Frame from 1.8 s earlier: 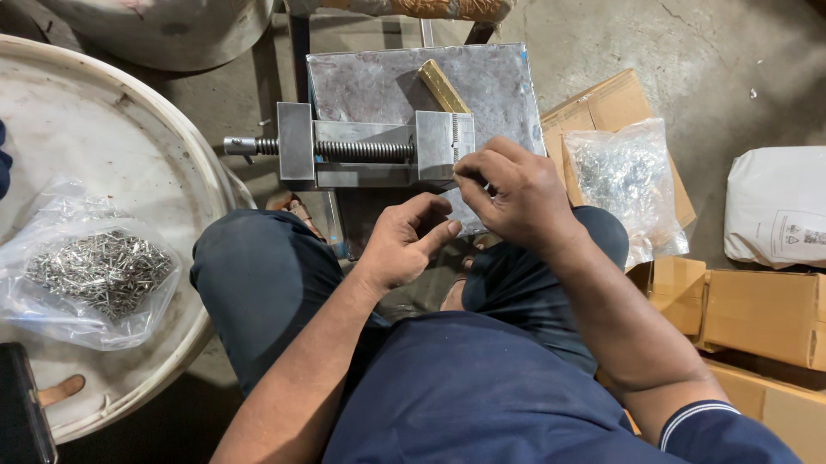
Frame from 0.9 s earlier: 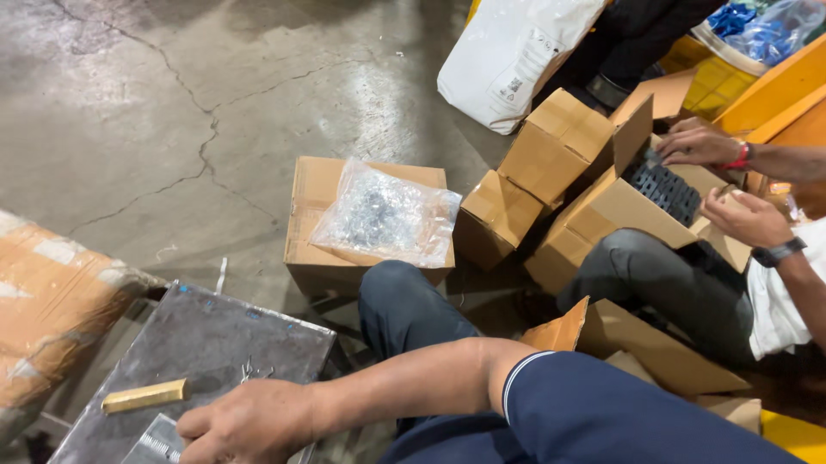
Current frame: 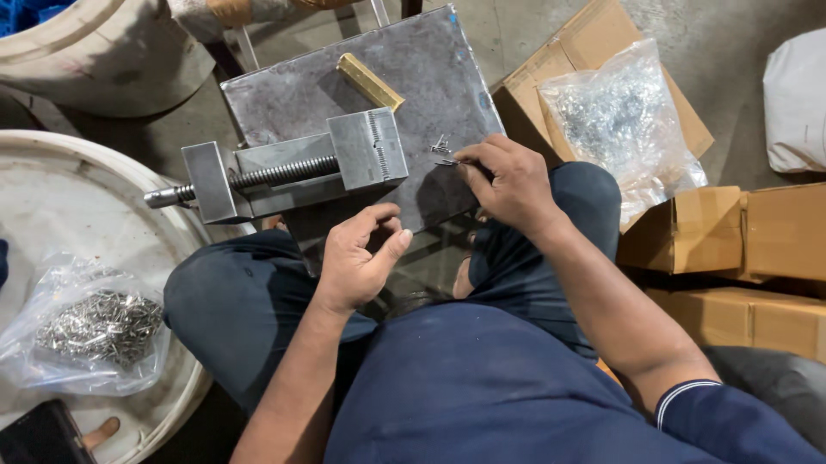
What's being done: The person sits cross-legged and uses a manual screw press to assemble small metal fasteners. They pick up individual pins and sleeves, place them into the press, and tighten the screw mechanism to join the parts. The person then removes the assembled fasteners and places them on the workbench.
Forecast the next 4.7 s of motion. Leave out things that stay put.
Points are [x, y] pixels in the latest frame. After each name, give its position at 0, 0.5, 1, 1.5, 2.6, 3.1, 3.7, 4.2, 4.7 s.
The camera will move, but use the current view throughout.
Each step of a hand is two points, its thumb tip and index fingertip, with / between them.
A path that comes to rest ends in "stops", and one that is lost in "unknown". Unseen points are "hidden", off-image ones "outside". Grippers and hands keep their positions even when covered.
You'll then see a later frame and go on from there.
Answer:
steel screw vise: [294, 170] [294, 170] [294, 170] [294, 170] [294, 170] [294, 170] [294, 170] [319, 181] [304, 182]
small metal pin: [447, 162] [449, 170] [416, 226] [418, 187] [397, 186] [394, 186] hidden hidden hidden
left hand: [406, 233]/[400, 213] [412, 244]/[405, 220] [409, 236]/[411, 228] [412, 236]/[407, 201] [419, 239]/[409, 189] [421, 239]/[412, 188] [407, 245]/[400, 211] [196, 221]/[198, 219] [172, 176]/[168, 173]
right hand: [462, 169]/[463, 157] [456, 176]/[460, 167] [427, 215]/[429, 227] [421, 192]/[425, 185] [407, 183]/[408, 178] [399, 188]/[402, 182] [393, 199]/[395, 169] [409, 212]/[412, 77] [412, 209]/[416, 87]

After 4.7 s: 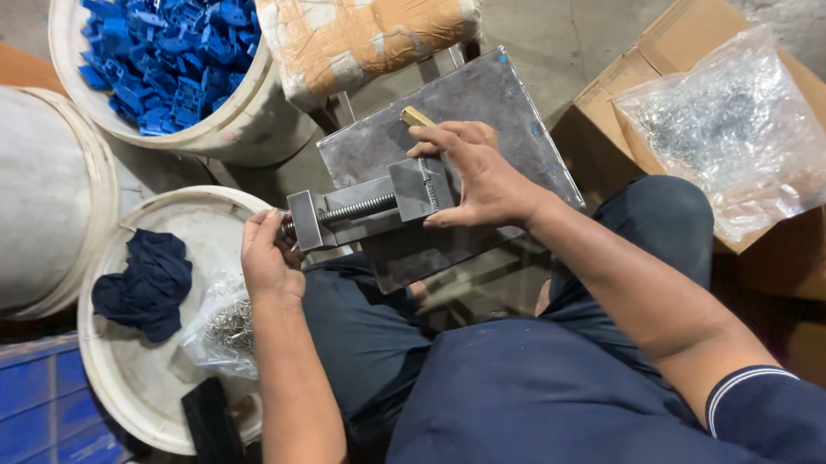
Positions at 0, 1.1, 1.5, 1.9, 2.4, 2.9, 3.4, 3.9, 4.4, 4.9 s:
steel screw vise: [366, 206] [354, 218] [357, 231] [354, 218] [348, 199] [342, 176] [341, 188] stops
brass bar: [422, 122] [422, 122] [422, 122] [422, 122] [422, 122] [422, 122] [413, 86] [411, 94] [381, 97] [372, 127]
left hand: [272, 210]/[270, 208] [282, 203]/[286, 221] [285, 200]/[282, 217] unknown
right hand: [429, 225]/[415, 129] [409, 235]/[375, 154] [408, 251]/[375, 178] [376, 237]/[347, 201] unknown

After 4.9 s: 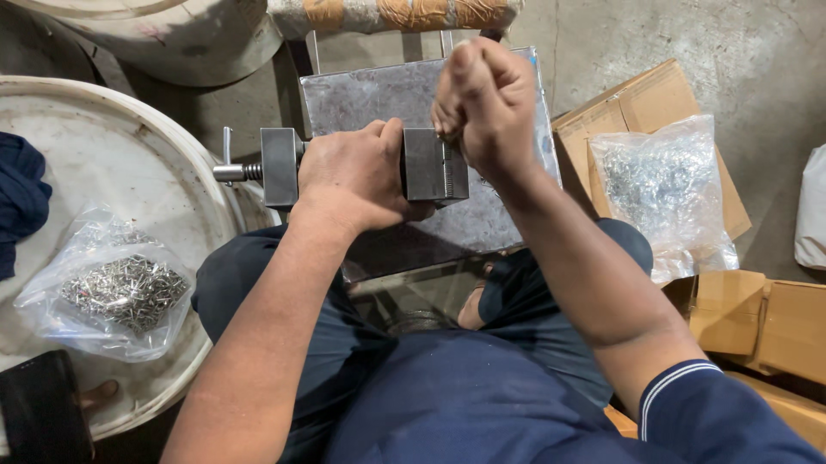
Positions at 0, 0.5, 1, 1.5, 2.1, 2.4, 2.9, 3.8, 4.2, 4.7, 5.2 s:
steel screw vise: [360, 168] [360, 162] [358, 162] [358, 155] [355, 158] [358, 156] [359, 160] [362, 165] [360, 168] [378, 155] [361, 179]
brass bar: [454, 122] [458, 134] hidden hidden hidden hidden hidden [466, 116] [454, 118] [435, 102] [410, 127]
left hand: [426, 212]/[391, 143] [431, 197]/[391, 143] [430, 196]/[388, 143] [429, 195]/[390, 140] [434, 197]/[385, 141] [437, 197]/[392, 139] [437, 195]/[397, 136] [435, 198]/[396, 137] [419, 204]/[392, 144] [428, 190]/[404, 126] outside
right hand: [483, 35]/[472, 96] [476, 73]/[467, 123] [467, 85]/[468, 127] [480, 114]/[480, 149] [480, 142]/[476, 172] [473, 115]/[474, 148] [469, 91]/[471, 128] [487, 40]/[470, 89] [466, 36]/[453, 75] [416, 82]/[412, 66] [384, 225]/[390, 122]

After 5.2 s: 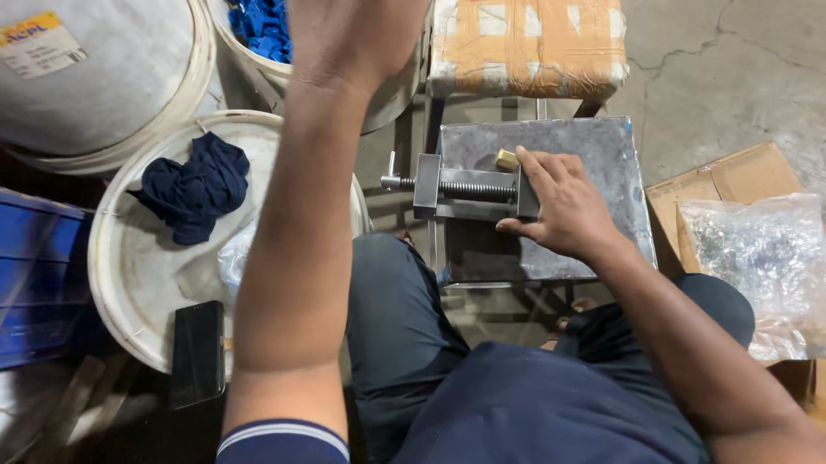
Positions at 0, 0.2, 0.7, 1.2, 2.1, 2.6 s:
steel screw vise: [480, 192] [481, 186] [492, 180] [490, 176] [493, 192] [500, 193]
left hand: outside/[392, 9] [385, 131]/[376, 134] [403, 170]/[401, 151] [402, 179]/[374, 155] [509, 202]/[564, 225] [511, 203]/[572, 230]
right hand: [499, 226]/[522, 144] [500, 222]/[529, 138] [566, 238]/[633, 159] [584, 241]/[638, 185] [544, 240]/[562, 160] [564, 236]/[567, 161]

